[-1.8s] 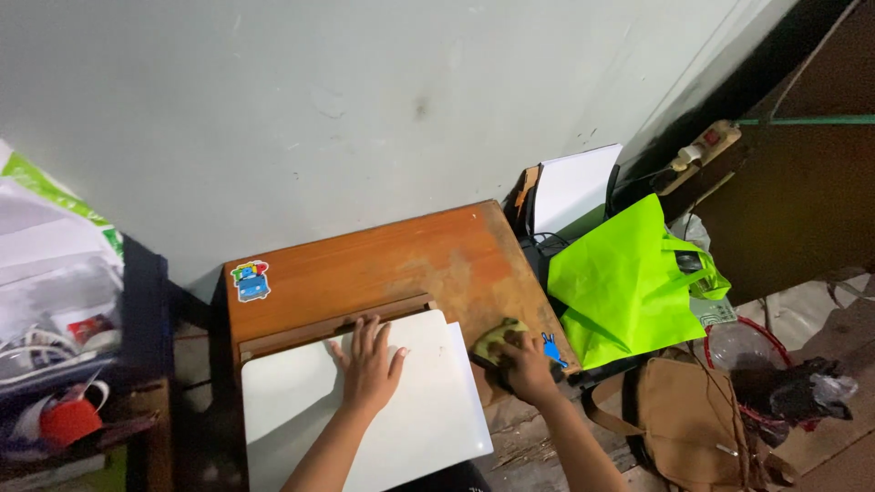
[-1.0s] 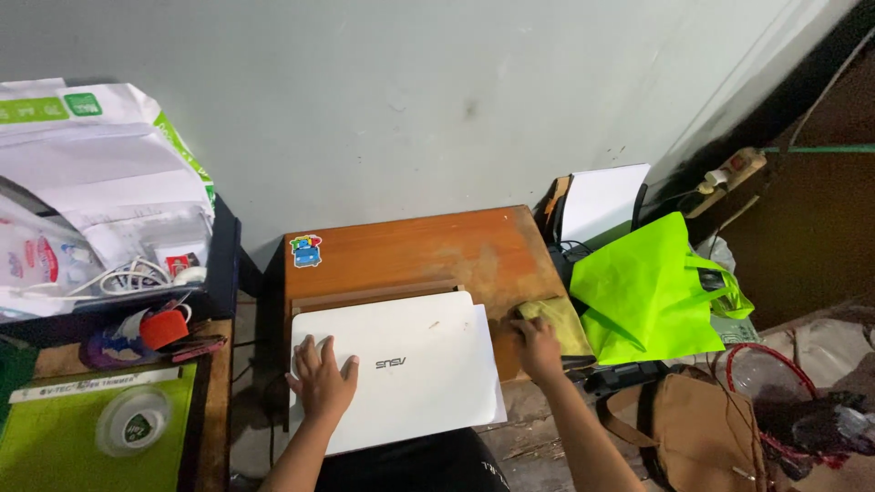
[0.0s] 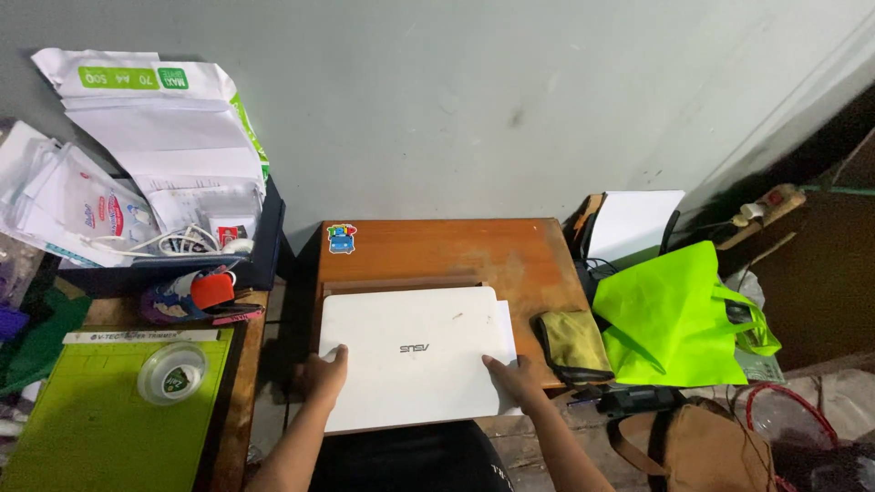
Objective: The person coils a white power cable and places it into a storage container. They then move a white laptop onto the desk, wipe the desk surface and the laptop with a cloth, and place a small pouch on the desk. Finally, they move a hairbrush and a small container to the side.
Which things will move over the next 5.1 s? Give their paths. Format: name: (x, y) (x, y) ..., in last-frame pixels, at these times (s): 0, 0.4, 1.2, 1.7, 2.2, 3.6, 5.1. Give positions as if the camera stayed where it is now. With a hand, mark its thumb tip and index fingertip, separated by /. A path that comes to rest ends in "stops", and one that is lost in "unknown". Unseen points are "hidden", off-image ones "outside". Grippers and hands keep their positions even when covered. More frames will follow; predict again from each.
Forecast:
white ASUS laptop with paper and brown base: (413, 355) (413, 325) (411, 299) (414, 299) stops
left hand: (344, 346)/(323, 363) (348, 334)/(334, 344) (352, 310)/(330, 322) (346, 312)/(335, 323) (298, 349)/(299, 341) (277, 398)/(279, 403) (308, 303)/(305, 301)
right hand: (488, 361)/(509, 365) (484, 318)/(499, 333) (475, 291)/(495, 298) (477, 290)/(512, 275) (386, 308)/(388, 280) (313, 320)/(315, 306) (341, 291)/(328, 266)

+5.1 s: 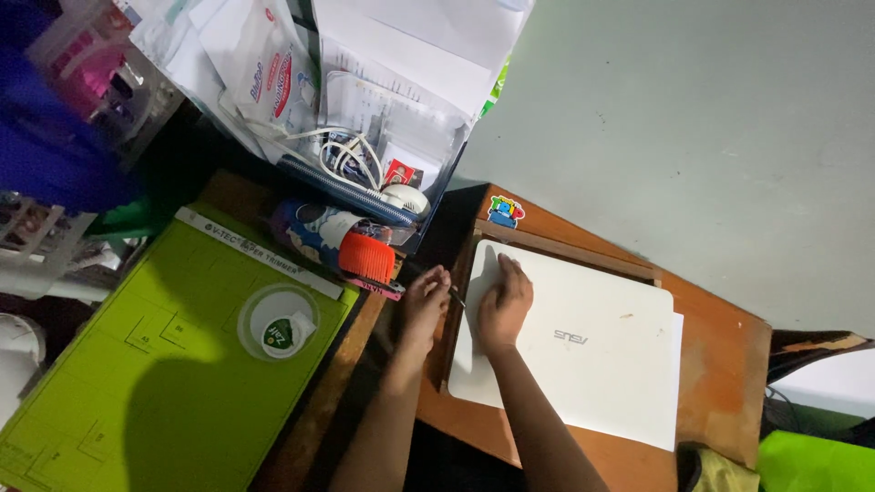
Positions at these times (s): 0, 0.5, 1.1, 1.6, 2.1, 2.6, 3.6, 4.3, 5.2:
green and dark gray cleaning cloth: (719, 471) (719, 471) (719, 471) (719, 471) (719, 471) (719, 471) (719, 471) (697, 431) (579, 292)
white ASUS laptop with paper and brown base: (566, 340) (566, 340) (566, 340) (566, 340) (566, 340) (566, 340) (547, 336) (552, 329) (557, 330)
black laptop charging cable: (454, 294) (458, 270) (459, 258) (461, 257) (464, 260) hidden hidden hidden hidden
left hand: (448, 278)/(440, 269) (444, 266)/(430, 252) (445, 252)/(434, 240) (451, 251)/(436, 241) (456, 250)/(435, 242) (461, 254)/(439, 248) (465, 327)/(446, 297) (455, 336)/(443, 303) (460, 347)/(452, 312)
right hand: (496, 292)/(499, 257) (494, 287)/(488, 260) (490, 287)/(486, 263) (486, 284)/(485, 262) (487, 285)/(488, 258) (487, 285)/(489, 259) (617, 385)/(648, 375) (693, 431)/(713, 431) (554, 284)/(580, 258)

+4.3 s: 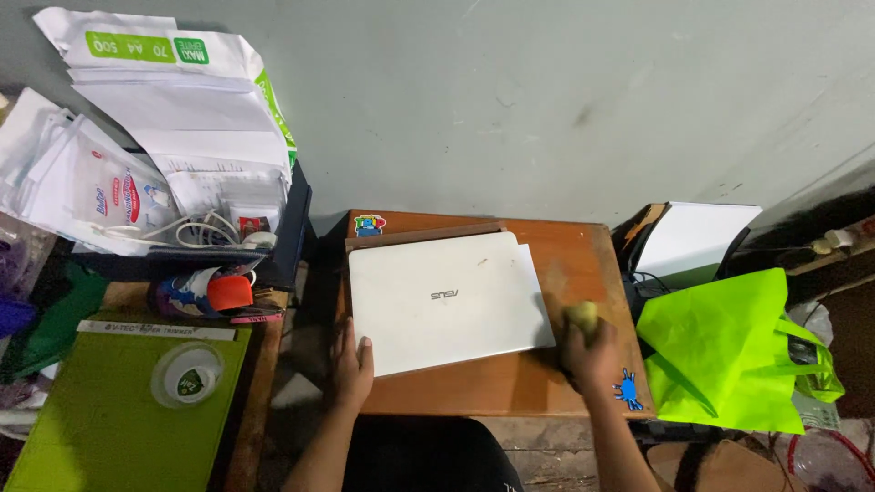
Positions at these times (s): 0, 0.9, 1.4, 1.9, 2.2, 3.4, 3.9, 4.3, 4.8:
green and dark gray cleaning cloth: (581, 328) (453, 259) (393, 296) (514, 300) (479, 313) (366, 282) (374, 333) (407, 358) (481, 362)
left hand: (367, 342)/(349, 320) (370, 349)/(353, 323) (370, 349)/(353, 322) (371, 347)/(352, 321) (371, 348)/(352, 322) (361, 351)/(345, 326) (326, 334)/(323, 325) (369, 332)/(355, 315) (401, 335)/(387, 307)
right hand: (575, 330)/(593, 323) (432, 264)/(445, 235) (373, 311)/(373, 279) (491, 303)/(518, 282) (457, 317)/(481, 291) (348, 295)/(349, 264) (353, 355)/(348, 320) (400, 386)/(385, 348) (476, 369)/(480, 354)

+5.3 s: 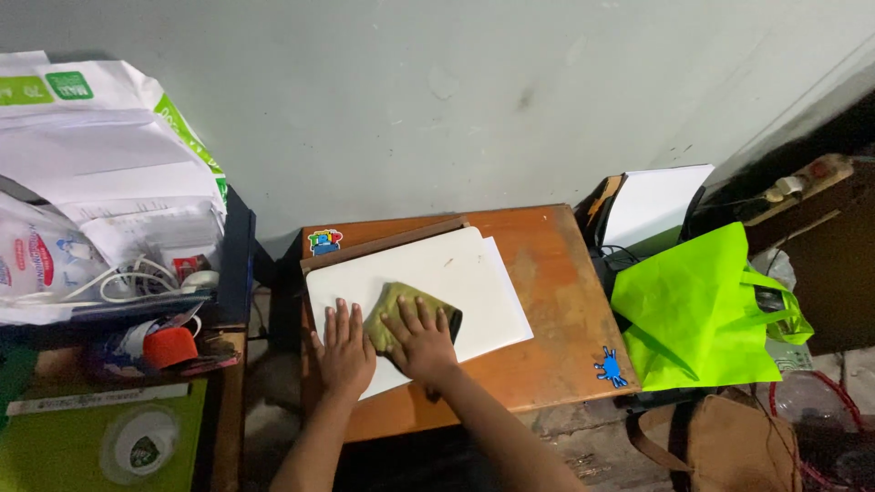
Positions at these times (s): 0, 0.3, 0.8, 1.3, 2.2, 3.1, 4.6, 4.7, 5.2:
green and dark gray cleaning cloth: (412, 320) (413, 275) (454, 247) (479, 289) (579, 378) (572, 397) (535, 298) (532, 270) (428, 283)
left hand: (362, 335)/(356, 304) (388, 338)/(357, 303) (394, 340)/(358, 305) (390, 341)/(356, 305) (453, 388)/(454, 374) (561, 421)/(536, 379) (459, 254)/(450, 244) (443, 219)/(440, 209) (336, 318)/(339, 308)
right hand: (388, 347)/(384, 315) (386, 297)/(391, 266) (427, 258)/(440, 230) (456, 302)/(469, 277) (585, 376)/(590, 359) (597, 362)/(577, 363) (659, 274)/(659, 264) (653, 254)/(651, 236) (511, 329)/(509, 323)

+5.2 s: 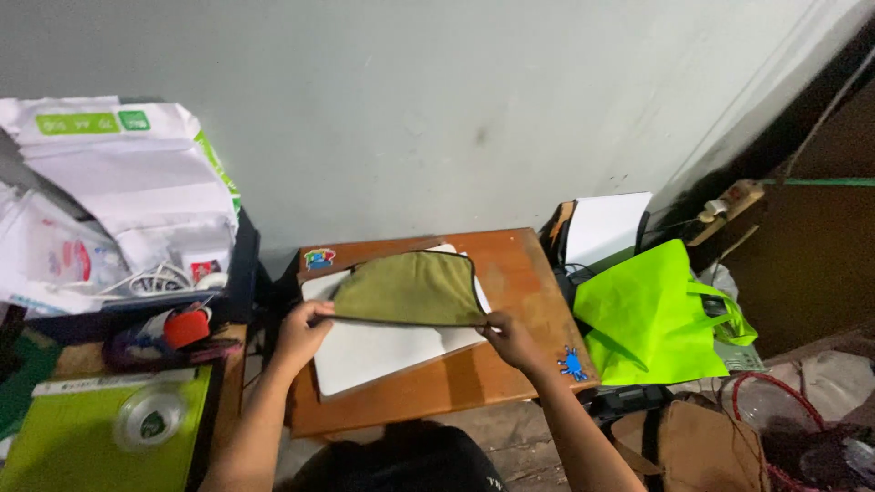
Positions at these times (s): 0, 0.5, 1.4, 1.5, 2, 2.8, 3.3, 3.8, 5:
green and dark gray cleaning cloth: (407, 291) (412, 324) (416, 324) (417, 322) (416, 320) (417, 320) (420, 326) (429, 321) (449, 323)
left hand: (329, 323)/(332, 314) (336, 379)/(337, 371) (344, 307)/(339, 308) (343, 301)/(340, 303) (352, 300)/(340, 287) (371, 330)/(356, 309) (365, 348)/(347, 337) (397, 319)/(378, 293) (445, 368)/(434, 328)
right hand: (480, 328)/(479, 323) (483, 370)/(485, 367) (478, 295)/(487, 300) (476, 290)/(485, 296) (481, 291)/(487, 278) (428, 322)/(439, 292) (476, 323)/(487, 304) (468, 321)/(480, 314) (469, 323)/(482, 326)

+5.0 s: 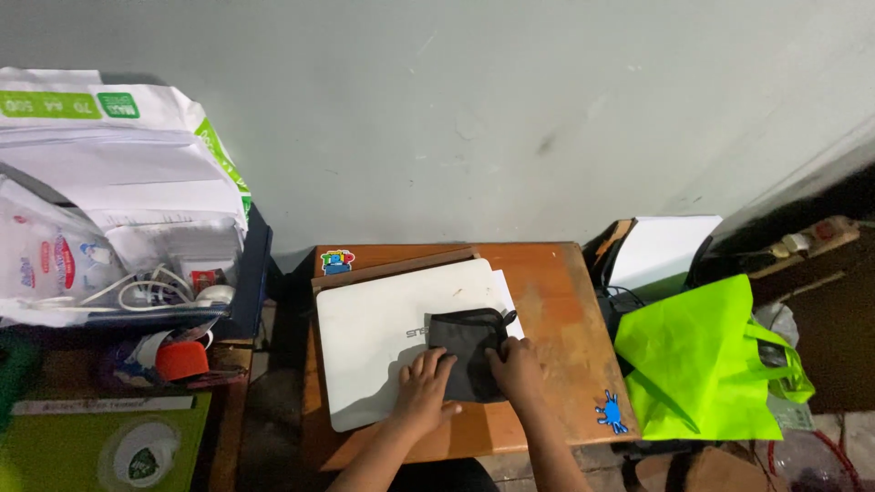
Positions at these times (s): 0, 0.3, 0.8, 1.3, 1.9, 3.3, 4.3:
green and dark gray cleaning cloth: (468, 351) (466, 351) (464, 349) (470, 343) (464, 350) (446, 302) (364, 315)
left hand: (458, 405)/(451, 357) (456, 396)/(450, 353) (453, 391)/(445, 343) (440, 383)/(449, 351) (386, 379)/(394, 346) (383, 363)/(363, 332) (362, 364)/(335, 338)
right hand: (490, 354)/(503, 359) (490, 358)/(509, 360) (497, 348)/(492, 323) (501, 368)/(505, 345) (425, 359)/(446, 323) (410, 309)/(433, 273) (340, 344)/(340, 302)

